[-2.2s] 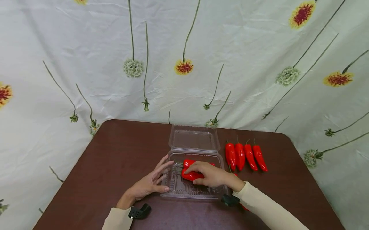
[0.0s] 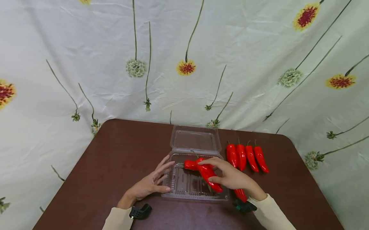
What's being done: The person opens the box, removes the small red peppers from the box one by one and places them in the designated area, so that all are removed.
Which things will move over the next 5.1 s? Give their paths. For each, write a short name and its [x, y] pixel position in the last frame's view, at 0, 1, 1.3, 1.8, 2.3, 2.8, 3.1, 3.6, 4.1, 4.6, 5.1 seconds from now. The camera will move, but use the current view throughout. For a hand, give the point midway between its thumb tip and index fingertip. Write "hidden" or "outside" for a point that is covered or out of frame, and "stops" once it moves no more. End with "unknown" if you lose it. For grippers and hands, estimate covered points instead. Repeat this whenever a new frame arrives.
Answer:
red chili pepper: [209, 175] [237, 175] [241, 177] [250, 180] [254, 188] [254, 192] [254, 192] [253, 191] [254, 191] [257, 196] [257, 196]
right hand: [196, 171] [224, 170] [228, 171] [237, 174] [240, 180] [240, 183] [239, 183] [238, 183] [239, 182] [241, 179] [238, 174]

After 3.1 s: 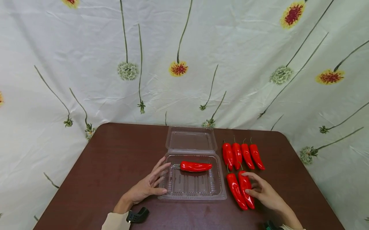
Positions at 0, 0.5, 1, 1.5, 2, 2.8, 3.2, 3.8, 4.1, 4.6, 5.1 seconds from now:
right hand: [235, 182] [234, 182] [235, 181] [237, 178] [234, 173] [219, 166] [207, 166] [191, 164] [185, 168] [184, 171] [185, 175]

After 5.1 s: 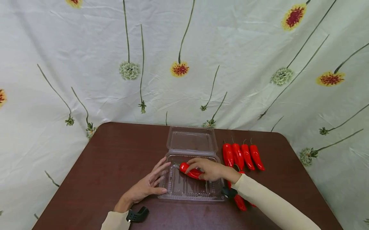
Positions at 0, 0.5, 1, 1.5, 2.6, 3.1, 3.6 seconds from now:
red chili pepper: [193, 172] [193, 175] [195, 177] [201, 170] [249, 175] [258, 187] [258, 188]
right hand: [186, 174] [184, 179] [186, 180] [192, 172] [237, 173] [246, 181] [246, 182]

